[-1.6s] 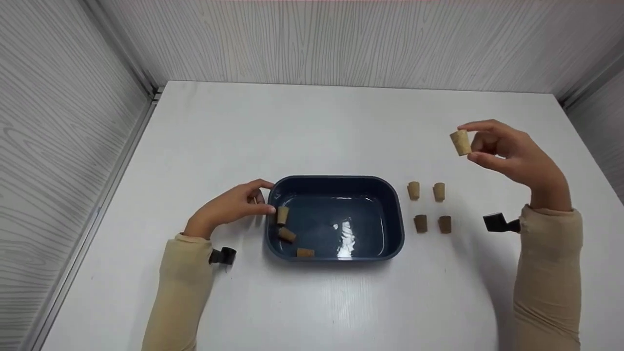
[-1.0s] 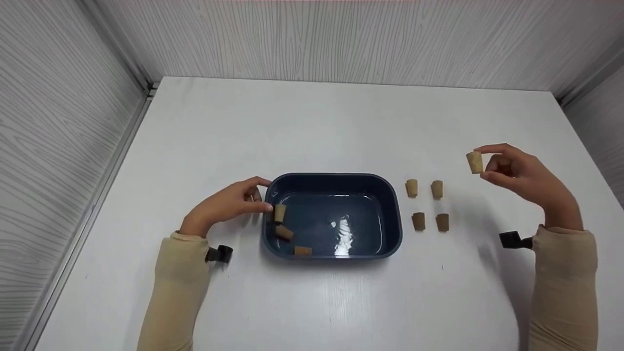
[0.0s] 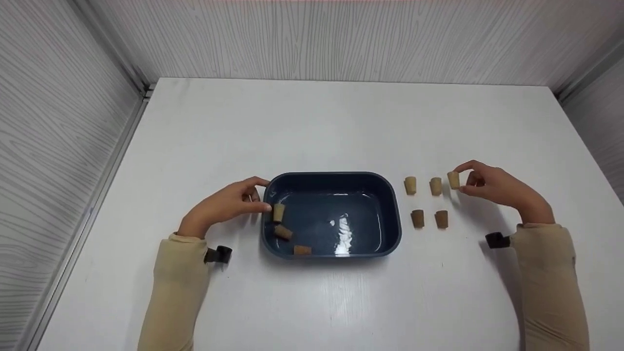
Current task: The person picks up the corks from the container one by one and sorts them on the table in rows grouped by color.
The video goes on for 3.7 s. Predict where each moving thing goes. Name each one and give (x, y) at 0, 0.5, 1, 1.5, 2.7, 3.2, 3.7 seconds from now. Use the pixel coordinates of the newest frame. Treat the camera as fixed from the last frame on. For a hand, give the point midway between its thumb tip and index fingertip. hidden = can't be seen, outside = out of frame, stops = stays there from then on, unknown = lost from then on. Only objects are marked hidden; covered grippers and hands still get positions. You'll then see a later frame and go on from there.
right hand: (454, 178) (456, 179) (458, 183) (459, 185) (458, 180) (458, 175) (458, 163)

